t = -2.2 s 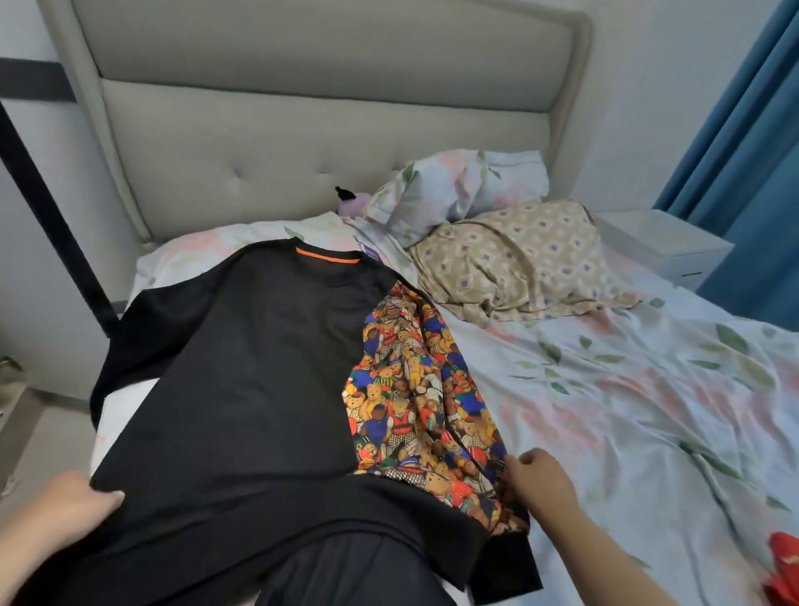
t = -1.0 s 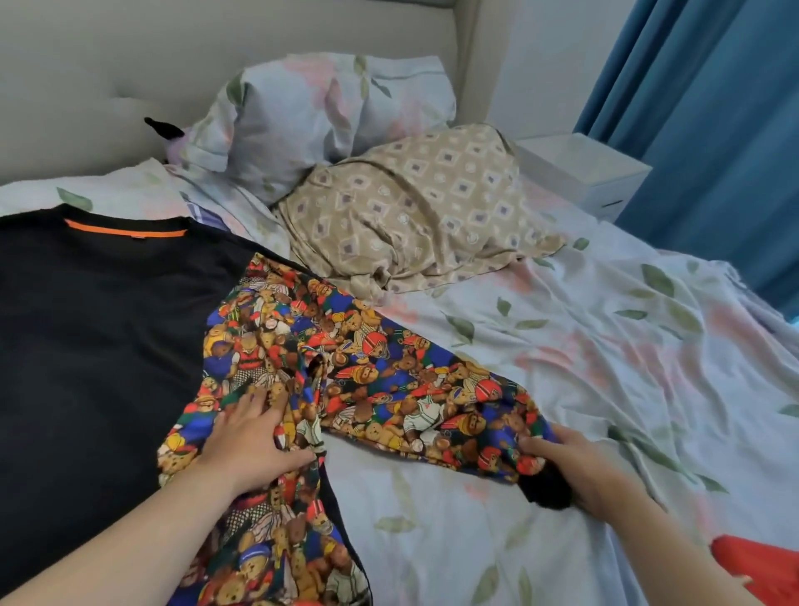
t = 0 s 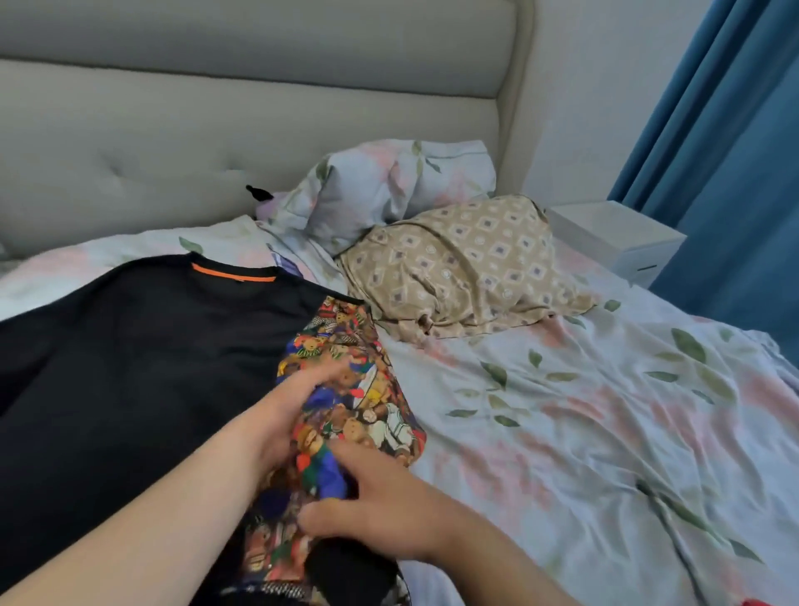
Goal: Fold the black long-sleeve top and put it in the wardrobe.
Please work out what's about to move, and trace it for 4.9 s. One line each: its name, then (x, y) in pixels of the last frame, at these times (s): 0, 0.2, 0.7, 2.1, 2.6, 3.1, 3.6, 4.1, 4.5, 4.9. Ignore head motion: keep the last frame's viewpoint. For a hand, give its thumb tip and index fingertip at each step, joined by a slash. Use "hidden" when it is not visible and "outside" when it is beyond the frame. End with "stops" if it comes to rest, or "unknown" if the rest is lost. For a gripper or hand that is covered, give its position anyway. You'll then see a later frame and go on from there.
black long-sleeve top with colorful bear-print sleeve: (169, 419) (155, 423) (133, 422) (168, 453) (145, 471) (131, 480) (160, 519) (166, 521) (161, 529) (161, 534)
left hand: (355, 368)/(374, 398) (265, 432)/(288, 439) (177, 455)/(191, 464) (323, 487)/(328, 508) outside outside outside outside outside/(361, 598) outside
right hand: (303, 512)/(307, 489) (361, 465)/(351, 473) (286, 416)/(259, 412) (342, 537)/(333, 525) (379, 566)/(368, 579) (358, 562)/(346, 548) outside/(422, 603) (432, 605)/outside outside/(434, 599) outside

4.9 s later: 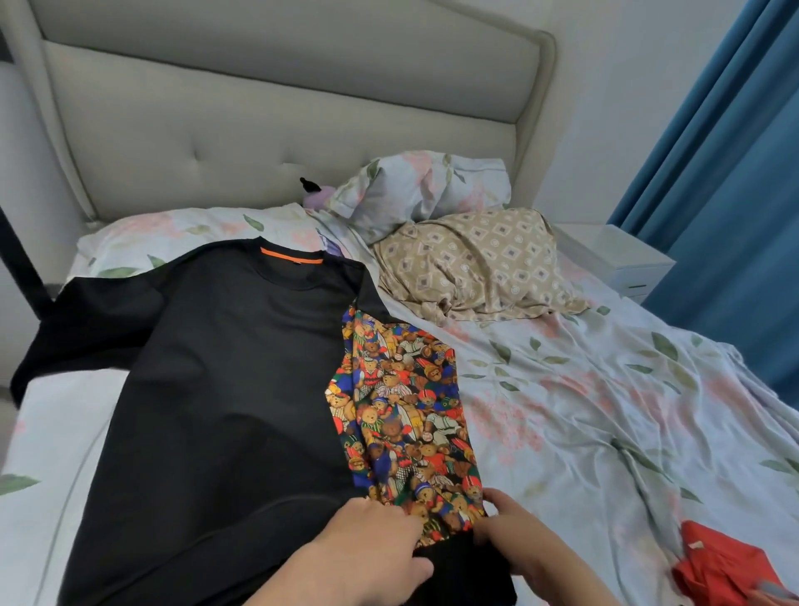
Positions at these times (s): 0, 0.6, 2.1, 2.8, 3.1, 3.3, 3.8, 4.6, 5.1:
black long-sleeve top with colorful bear-print sleeve: (275, 406) (267, 407) (259, 353) (214, 343) (245, 353) (239, 349) (236, 381) (245, 423) (245, 440)
left hand: (435, 553)/(403, 546) (251, 488)/(248, 477) (19, 320)/(19, 326) (67, 331)/(61, 328) (113, 429)/(106, 435) (103, 446)/(94, 436) (3, 434)/(12, 414) (61, 496)/(74, 483) outside/(102, 589)
right hand: (476, 542)/(462, 507) (374, 493)/(375, 459) (142, 389)/(149, 352) (109, 308)/(123, 297) (138, 276)/(132, 301) (133, 337)/(113, 337) (151, 385)/(161, 395) (142, 478)/(126, 468) (158, 540)/(155, 468)

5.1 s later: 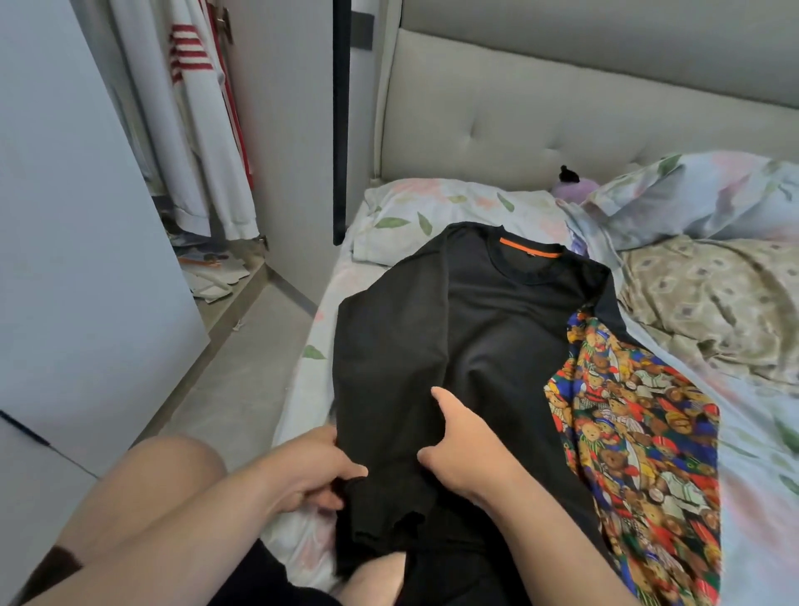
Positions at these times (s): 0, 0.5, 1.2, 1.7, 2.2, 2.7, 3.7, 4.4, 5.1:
black long-sleeve top with colorful bear-print sleeve: (493, 400) (491, 402) (498, 392) (509, 386) (617, 411) (625, 437) (673, 445) (634, 443) (612, 450)
left hand: (360, 477)/(364, 459) (359, 416)/(375, 415) (367, 412)/(379, 402) (383, 320)/(394, 318) (677, 307)/(676, 290) (647, 485)/(603, 453) (576, 492)/(613, 429) (522, 485)/(514, 495) (481, 503)/(485, 480)
right hand: (420, 448)/(422, 388) (310, 491)/(369, 486) (361, 462)/(373, 467) (405, 422)/(419, 429) (721, 512)/(690, 450) outside outside/(723, 572) (690, 595)/(679, 562) outside

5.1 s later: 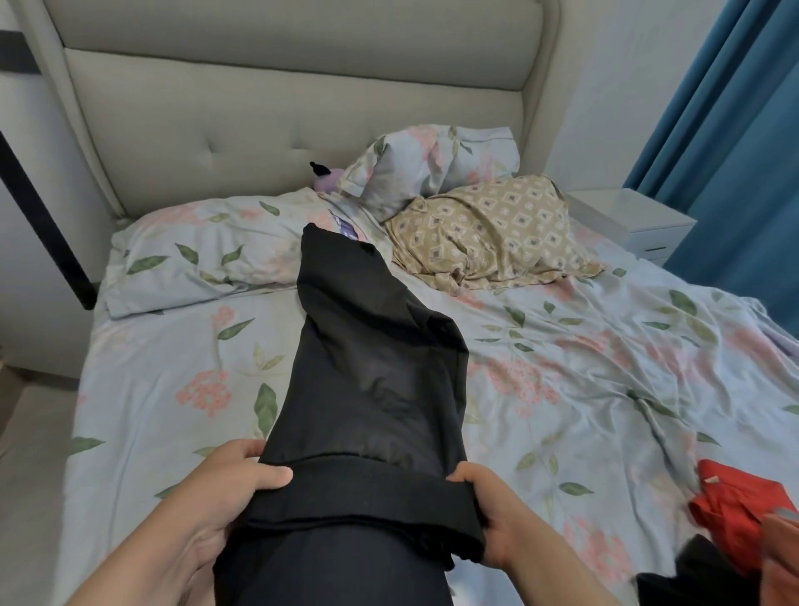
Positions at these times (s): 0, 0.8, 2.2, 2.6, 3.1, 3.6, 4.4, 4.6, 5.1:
black long-sleeve top with colorful bear-print sleeve: (375, 387) (337, 328) (336, 389) (344, 377) (350, 383) (356, 389) (356, 389) (360, 394) (360, 395)
left hand: (280, 492)/(286, 469) (227, 410)/(250, 369) (264, 337)/(297, 369) (298, 347)/(303, 361) (289, 342)/(289, 345) (298, 335)/(296, 345) (325, 356)/(310, 367) (329, 407)/(331, 386) (310, 403)/(310, 396)
right hand: (439, 500)/(441, 498) (420, 390)/(435, 318) (410, 406)/(398, 413) (409, 332)/(424, 349) (360, 340)/(377, 349) (386, 336)/(393, 360) (445, 434)/(431, 456) (440, 424)/(427, 434) (427, 433)/(424, 439)

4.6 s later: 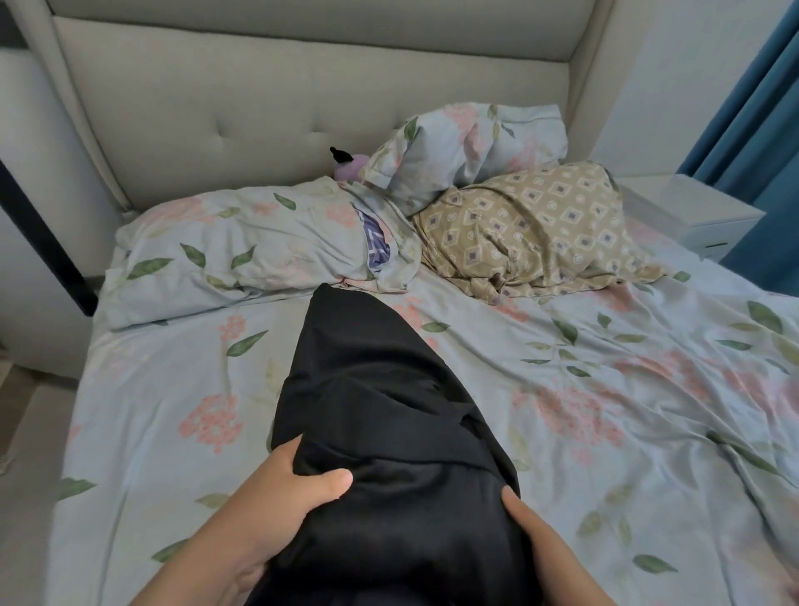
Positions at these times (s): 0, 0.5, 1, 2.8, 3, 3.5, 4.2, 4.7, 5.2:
black long-sleeve top with colorful bear-print sleeve: (393, 450) (392, 447) (397, 454) (371, 464) (374, 455) (378, 401) (383, 396) (375, 413) (370, 418)
left hand: (358, 480)/(360, 448) (333, 465)/(332, 453) (347, 479)/(338, 476) outside/(287, 437) (264, 549)/(284, 414) (296, 332)/(298, 314) (308, 459)/(311, 426) (285, 423)/(284, 433) (308, 375)/(303, 401)
right hand: (491, 487)/(474, 496) (475, 497)/(469, 501) (485, 508)/(477, 483) (478, 471)/(449, 443) (474, 468)/(439, 447) (449, 321)/(449, 319) (480, 433)/(480, 447) (455, 462)/(447, 453) (437, 383)/(440, 406)

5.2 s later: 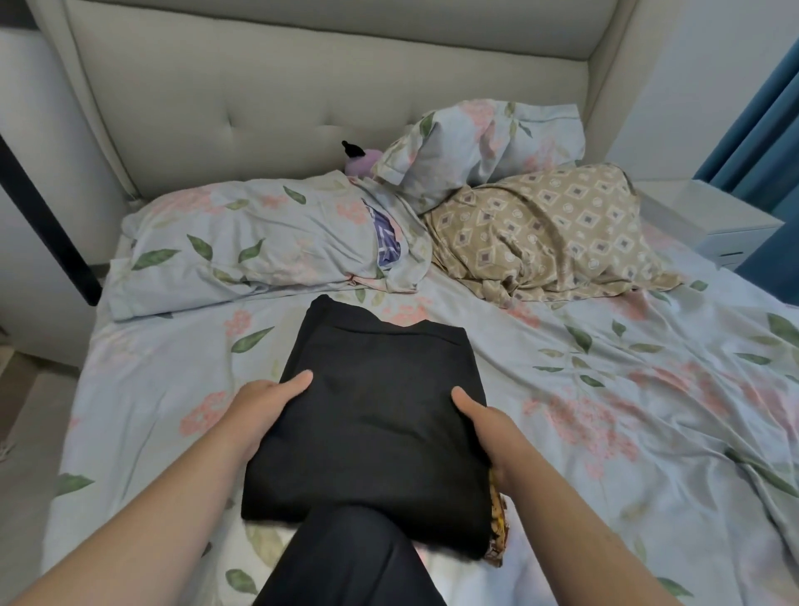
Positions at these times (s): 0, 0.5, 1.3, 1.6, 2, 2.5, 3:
black long-sleeve top with colorful bear-print sleeve: (377, 422) (371, 416) (371, 408) (371, 408) (368, 417) (339, 353) (227, 398)
left hand: (315, 376)/(309, 403) (294, 374)/(289, 376) (365, 397)/(359, 361) (352, 401)/(343, 366) (291, 513)/(276, 450) (191, 307)/(212, 294) (105, 212)/(115, 227)
right hand: (448, 390)/(450, 412) (443, 387)/(444, 400) (386, 394)/(401, 361) (395, 391)/(408, 361) (454, 570)/(455, 484) (461, 396)/(454, 396) (374, 256)/(378, 256)

